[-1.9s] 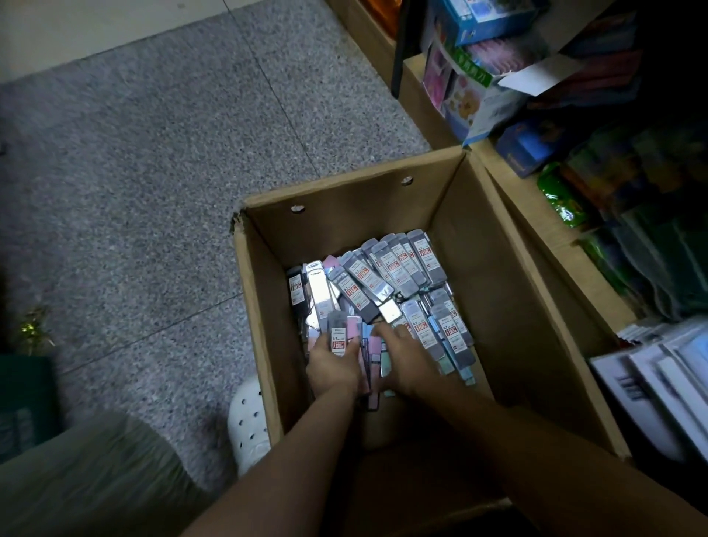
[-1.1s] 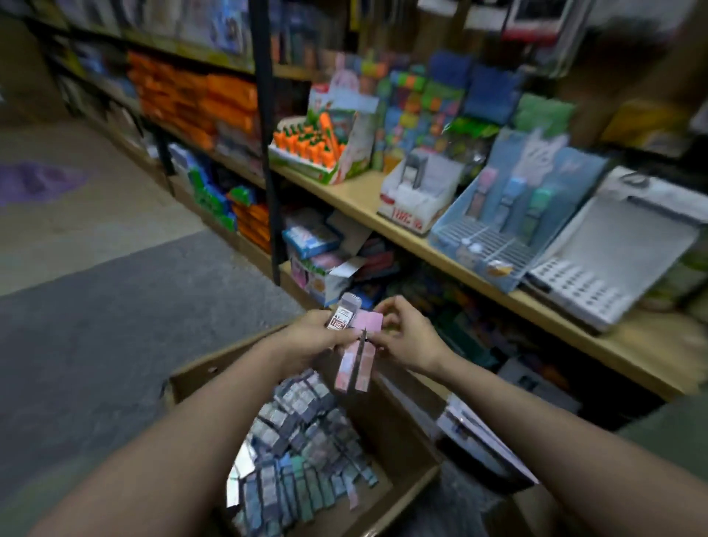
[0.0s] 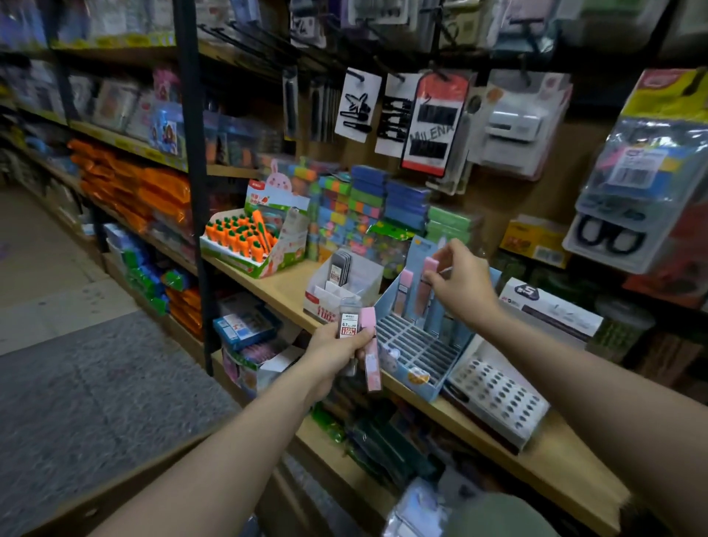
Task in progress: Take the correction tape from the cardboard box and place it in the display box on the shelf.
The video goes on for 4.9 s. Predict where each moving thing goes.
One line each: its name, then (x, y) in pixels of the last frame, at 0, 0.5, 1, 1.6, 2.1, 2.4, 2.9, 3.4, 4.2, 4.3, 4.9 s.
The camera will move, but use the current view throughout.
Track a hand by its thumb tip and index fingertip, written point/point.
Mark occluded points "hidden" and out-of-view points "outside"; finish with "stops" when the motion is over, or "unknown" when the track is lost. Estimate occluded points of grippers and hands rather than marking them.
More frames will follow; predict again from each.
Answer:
pink slim case: (425, 286) (409, 291) (411, 294) (410, 295) (410, 295) hidden hidden hidden hidden hidden hidden
pink slim case: (371, 349) (363, 345) (366, 350) (349, 350) (364, 343) (409, 286) (401, 291) stops
grey labelled case: (348, 332) (342, 332) (346, 334) (329, 331) (344, 320) (334, 325) (327, 342) (319, 351) (342, 327) (352, 322) (359, 251)
left hand: (371, 329)/(371, 335) (365, 328)/(366, 330) (368, 332)/(369, 329) (354, 331)/(354, 334) (367, 324)/(367, 320) (350, 319)/(342, 310) (332, 340)/(336, 327) (325, 349)/(330, 334) (346, 326)/(351, 313) (355, 322)/(360, 308) (335, 284)/(299, 268)
right hand: (428, 269)/(436, 262) (414, 273)/(421, 270) (415, 267)/(424, 272) (427, 284)/(427, 280) (367, 312)/(362, 310) (416, 264)/(420, 258) (408, 269)/(413, 269) (406, 268)/(411, 265) (381, 290)/(382, 281) (365, 300)/(365, 289) (368, 233)/(370, 231)

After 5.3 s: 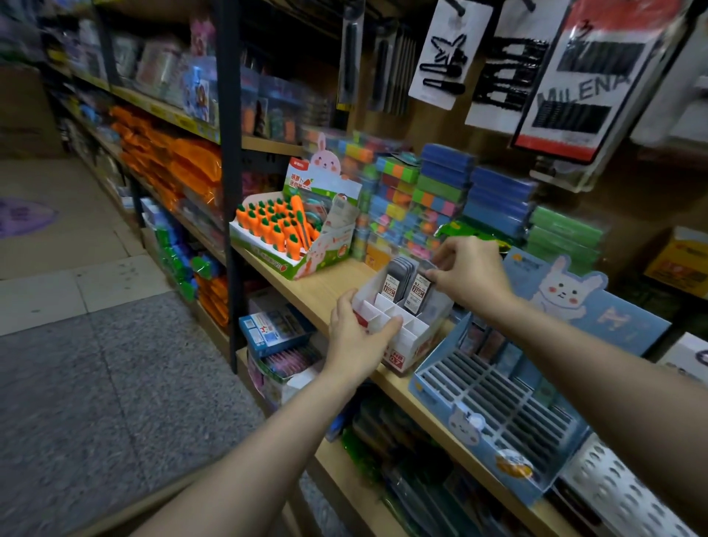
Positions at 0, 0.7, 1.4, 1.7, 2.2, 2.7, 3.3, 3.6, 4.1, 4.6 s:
left hand: (399, 314)/(356, 286) (267, 485)/(268, 474) outside outside outside outside outside outside outside outside
right hand: (423, 272)/(433, 267) (319, 427)/(318, 421) outside outside outside/(298, 490) outside/(263, 490) outside outside outside outside

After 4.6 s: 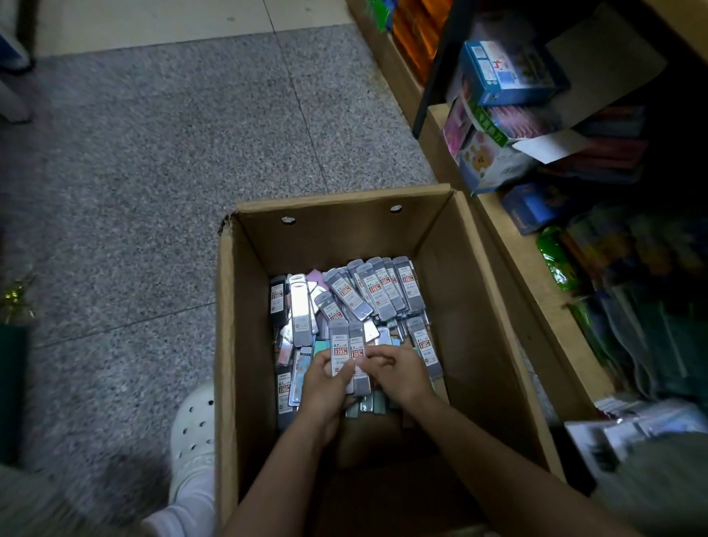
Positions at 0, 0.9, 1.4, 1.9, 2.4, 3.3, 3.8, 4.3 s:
pair of grey labelled cases: (348, 354) (358, 367) (398, 287) outside outside outside outside outside
mint green slim case: hidden (397, 363) (445, 301) outside outside outside outside outside
left hand: (353, 360)/(349, 356) (365, 379)/(361, 369) (407, 305)/(404, 288) outside outside outside outside outside
right hand: (360, 356)/(362, 359) (400, 367)/(407, 359) (450, 288)/(461, 246) unknown

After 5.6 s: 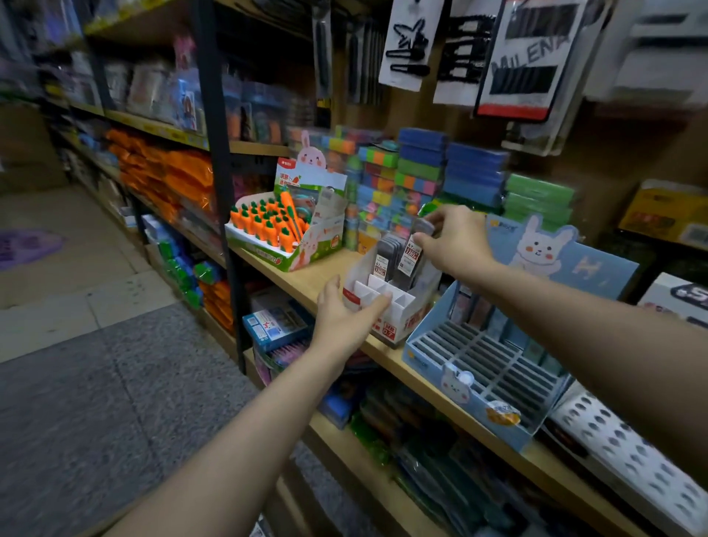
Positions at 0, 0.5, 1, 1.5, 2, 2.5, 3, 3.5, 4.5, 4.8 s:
pair of grey labelled cases: (410, 255) (404, 264) (404, 269) (395, 274) stops
grey labelled case: hidden hidden hidden hidden hidden hidden outside outside outside (195, 533)
left hand: (389, 290)/(339, 271) (389, 291)/(346, 272) (386, 300)/(341, 278) outside outside outside outside outside outside outside/(211, 483)
right hand: (413, 232)/(424, 226) (403, 248)/(414, 238) (402, 251)/(413, 229) outside outside outside outside outside outside outside/(236, 518)

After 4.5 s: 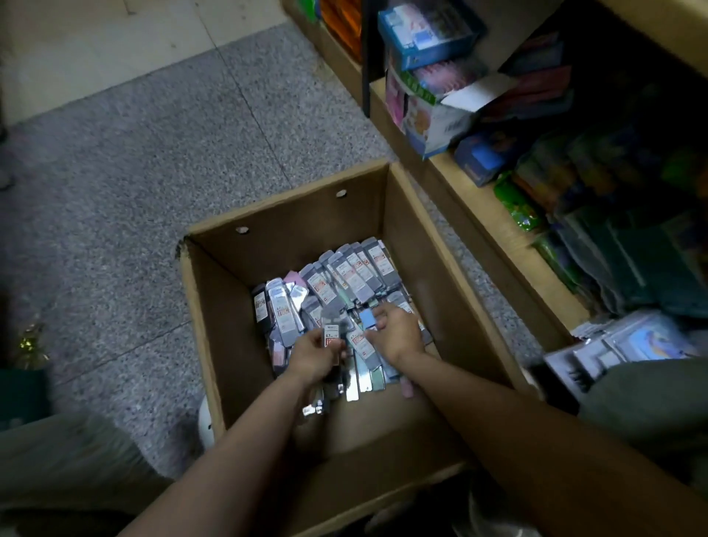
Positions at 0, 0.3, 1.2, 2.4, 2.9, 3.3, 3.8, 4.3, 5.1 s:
grey labelled case: (332, 339) (345, 231) outside outside outside outside outside outside hidden
light blue slim case: (375, 338) (392, 280) hidden outside hidden hidden hidden hidden hidden
left hand: (337, 340)/(344, 340) (355, 249)/(357, 188) outside outside outside outside outside outside (312, 347)/(306, 337)
right hand: (365, 331)/(371, 314) (375, 262)/(381, 229) unknown

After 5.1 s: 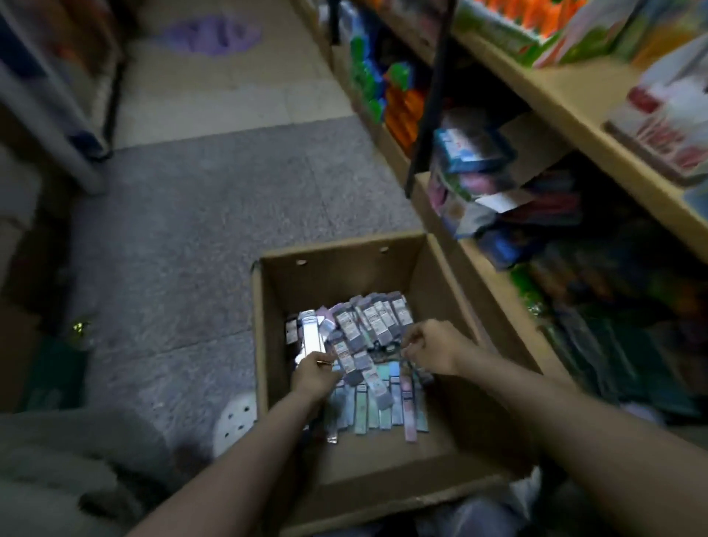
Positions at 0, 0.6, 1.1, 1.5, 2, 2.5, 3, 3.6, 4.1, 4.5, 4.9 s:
pair of grey labelled cases: hidden hidden (350, 324) (367, 371) (338, 365) (343, 371) (361, 322) (588, 189) (706, 188) (700, 183) (688, 188)
mint green slim case: hidden hidden hidden hidden (386, 395) (386, 394) (399, 340) outside outside outside outside
left hand: (338, 376)/(333, 367) (367, 329)/(345, 325) (355, 334)/(346, 330) (359, 375)/(360, 371) (346, 376)/(340, 369) (351, 380)/(347, 372) (367, 337)/(362, 325) (586, 209)/(597, 184) (704, 203)/outside (700, 197)/outside (687, 202)/(703, 180)
right hand: (407, 349)/(406, 351) (366, 381)/(379, 362) (382, 378)/(387, 374) (379, 374)/(383, 368) (382, 387)/(391, 358) (374, 416)/(385, 364) (389, 340)/(400, 305) (676, 198)/outside outside outside outside

